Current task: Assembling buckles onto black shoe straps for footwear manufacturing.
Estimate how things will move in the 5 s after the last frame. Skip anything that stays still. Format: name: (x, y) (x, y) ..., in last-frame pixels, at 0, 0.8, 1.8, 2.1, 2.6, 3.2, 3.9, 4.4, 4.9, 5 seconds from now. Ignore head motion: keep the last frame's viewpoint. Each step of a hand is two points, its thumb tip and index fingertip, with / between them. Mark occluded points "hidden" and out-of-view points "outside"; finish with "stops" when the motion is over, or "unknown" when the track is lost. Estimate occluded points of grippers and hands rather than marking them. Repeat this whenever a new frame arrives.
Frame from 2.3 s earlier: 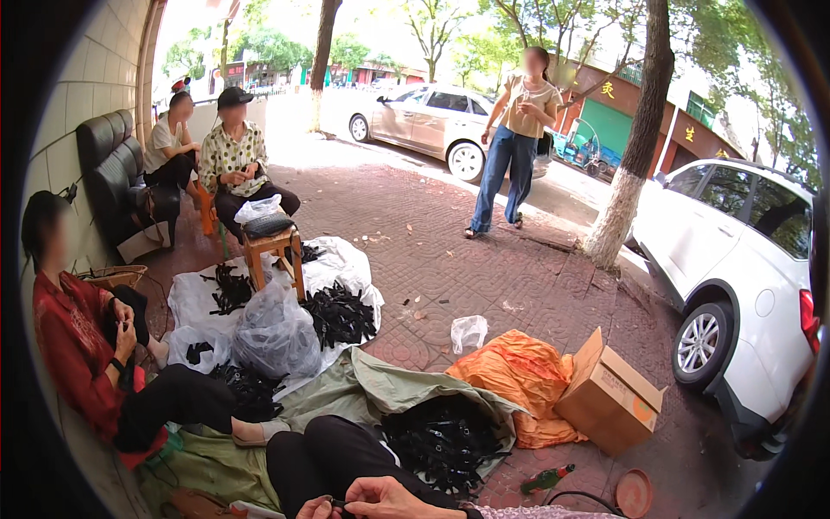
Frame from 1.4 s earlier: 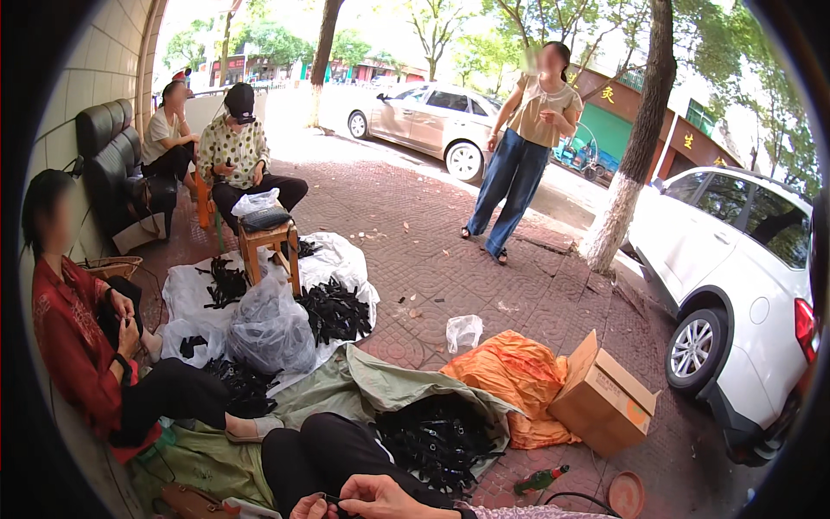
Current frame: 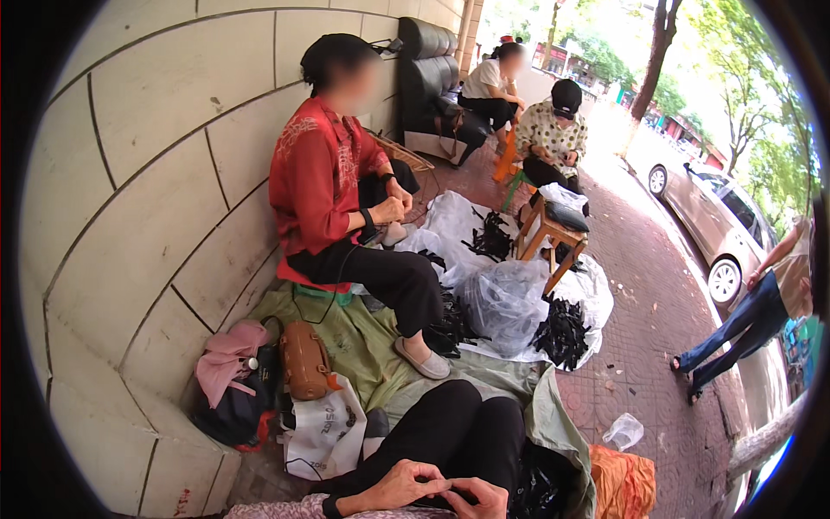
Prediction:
black shoe strap: (444, 488) hidden hidden hidden hidden hidden (432, 466) (460, 484) (442, 481) (442, 481)
left hand: (448, 484)/(445, 489) (434, 499)/(423, 507) (450, 477)/(450, 485) (466, 472)/(470, 480) (487, 467)/(496, 474) (493, 494)/(501, 504) (415, 467)/(424, 467) (453, 476)/(459, 476) (444, 462)/(444, 471) (439, 458)/(441, 467)
right hand: (448, 492)/(454, 484) outside/(439, 518) outside/(444, 516) (443, 518)/(445, 516) (450, 516)/(452, 514) (461, 481)/(464, 475) (447, 482)/(451, 476) (461, 495)/(464, 488) (533, 498)/(538, 496) (519, 510)/(524, 508)

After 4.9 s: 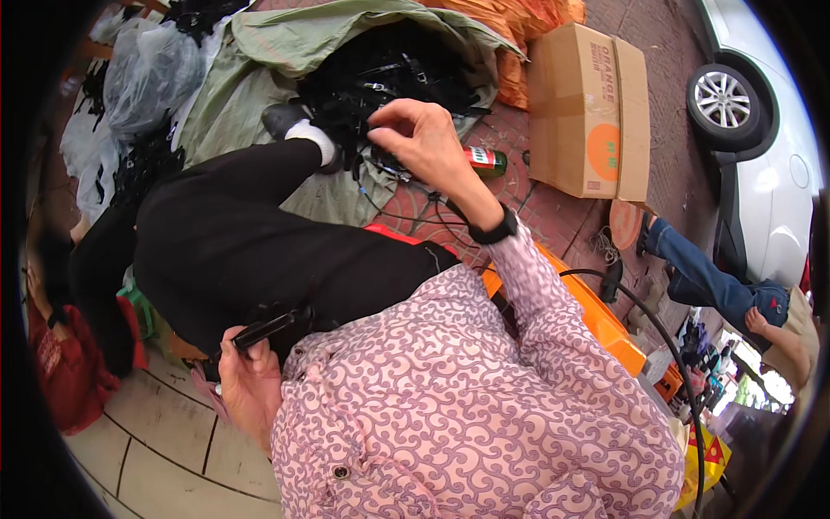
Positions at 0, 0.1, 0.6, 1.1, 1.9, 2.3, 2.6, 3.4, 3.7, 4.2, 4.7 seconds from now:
green glass bottle: (477, 160) (477, 160) (468, 164) (516, 150) (580, 194) (568, 185) (575, 191) hidden hidden hidden hidden
black shoe strap: (263, 330) (270, 317) (261, 327) (262, 320) (269, 317) (265, 328) (273, 310) (244, 330) (229, 332) (212, 334) (213, 317)
left hand: (230, 331)/(249, 322) (227, 330)/(246, 321) (219, 324)/(241, 317) (223, 313)/(240, 306) (230, 311)/(243, 306) (227, 319)/(241, 312) (243, 306)/(259, 302) (250, 339)/(255, 315) (234, 342)/(248, 328) (232, 330)/(243, 323) (205, 314)/(218, 310)
right hand: (396, 140)/(398, 129) (425, 140)/(429, 130) (457, 170)/(454, 148) (504, 163)/(526, 144) (572, 192)/(586, 189) (559, 183)/(577, 178) (559, 194)/(569, 194) (279, 338)/(238, 326) (260, 343)/(223, 325) (216, 340)/(205, 334) (213, 315)/(205, 307)

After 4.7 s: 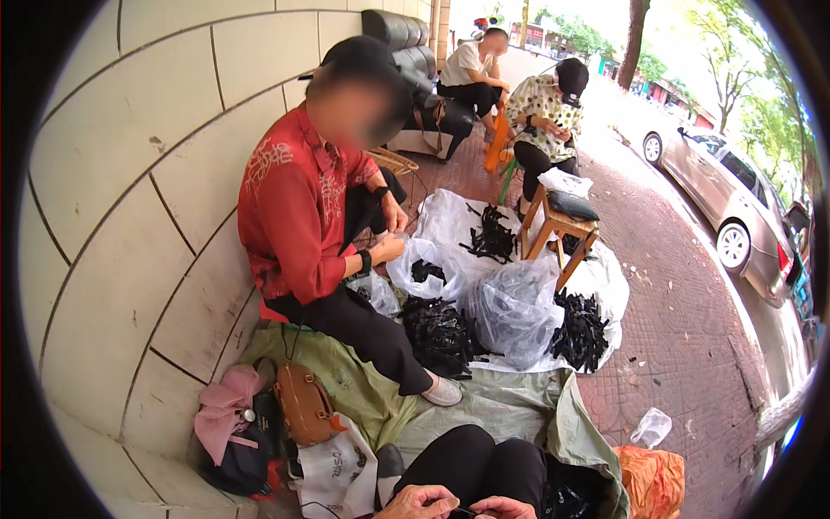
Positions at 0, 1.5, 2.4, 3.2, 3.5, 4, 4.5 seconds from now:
left hand: (456, 502)/(459, 509) (463, 494)/(458, 505) (462, 490)/(458, 502) stops

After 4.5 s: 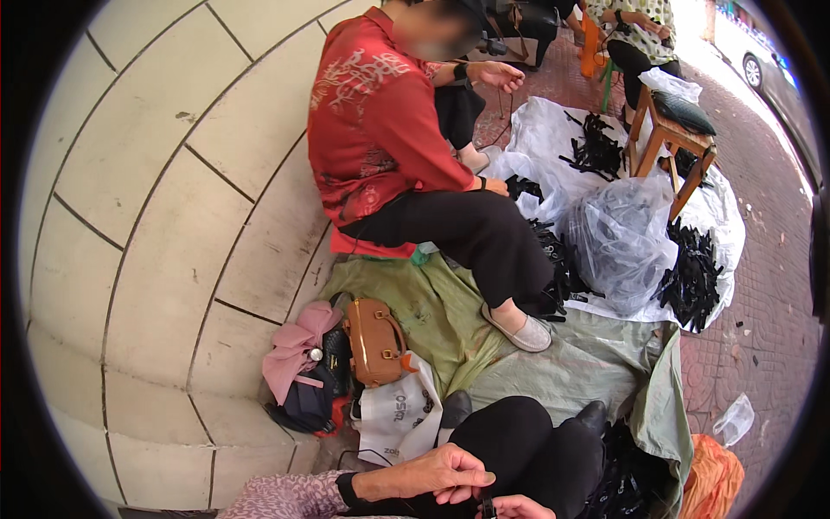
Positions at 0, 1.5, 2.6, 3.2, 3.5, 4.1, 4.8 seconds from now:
black shoe strap: (486, 503) outside outside outside outside outside (503, 518)
bunch of small metal buckles: hidden hidden (455, 508) outside outside (454, 507) hidden
left hand: (495, 476)/(474, 496) (459, 510)/(480, 501) (448, 491)/(487, 489) (474, 502)/(514, 498) (465, 509)/(497, 505) outside/(496, 506) (457, 501)/(466, 488)
right hand: outside/(489, 504) outside outside outside/(497, 513) outside stops

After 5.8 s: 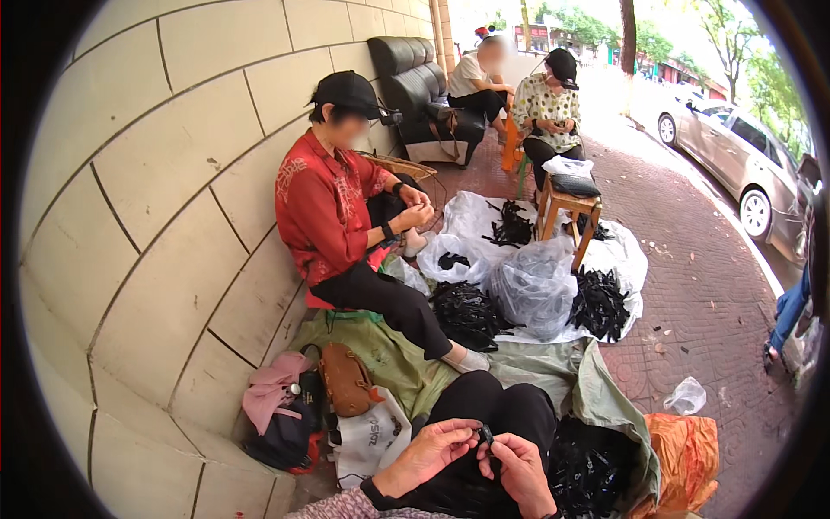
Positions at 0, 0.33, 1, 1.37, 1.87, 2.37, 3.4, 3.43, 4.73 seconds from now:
black shoe strap: (486, 439) (492, 438) (494, 425) (487, 417) (488, 421) (495, 425) (512, 433) (511, 433) (503, 457)
small metal buckle: (476, 432) (486, 425) (487, 423) (482, 418) hidden hidden (493, 423) stops
left hand: (465, 431)/(477, 425) (477, 421)/(490, 419) (479, 415)/(489, 418) (474, 413)/(484, 416) (478, 414)/(485, 422) (481, 415)/(490, 421) (484, 419)/(492, 421) (484, 418)/(492, 420) (479, 414)/(493, 413)
right hand: (497, 444)/(486, 447) (501, 439)/(489, 442) (504, 419)/(492, 431) (500, 413)/(488, 423) (502, 419)/(492, 427) (505, 423)/(495, 431) (524, 428)/(507, 435) (524, 427)/(507, 434) (512, 449)/(494, 455)

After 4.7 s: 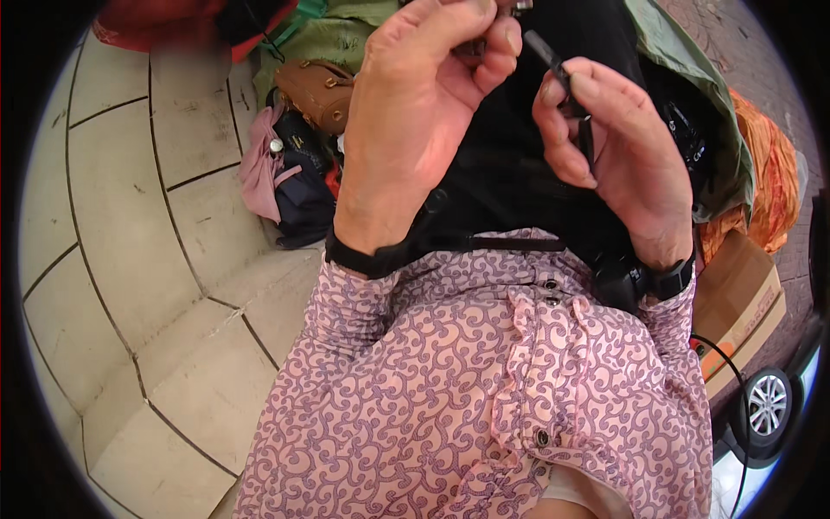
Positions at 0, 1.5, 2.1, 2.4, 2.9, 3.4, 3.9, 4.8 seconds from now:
black shoe strap: (571, 99) (570, 87) (561, 75) (508, 93) (499, 95) hidden hidden (509, 150)
small metal buckle: (521, 5) (545, 57) (552, 66) hidden hidden hidden hidden hidden
left hand: (468, 2)/outside (507, 50)/(519, 20) (529, 65)/(544, 46) (480, 90)/(489, 80) (489, 85)/(487, 80) (534, 93)/(525, 99) (526, 123)/(513, 138) (522, 124)/(509, 173)
right hand: (586, 77)/(549, 98) (601, 96)/(569, 119) (590, 86)/(563, 97) (536, 106)/(515, 77) (523, 101)/(497, 80) (546, 126)/(544, 100) (510, 152)/(534, 139) (519, 149)/(526, 149)

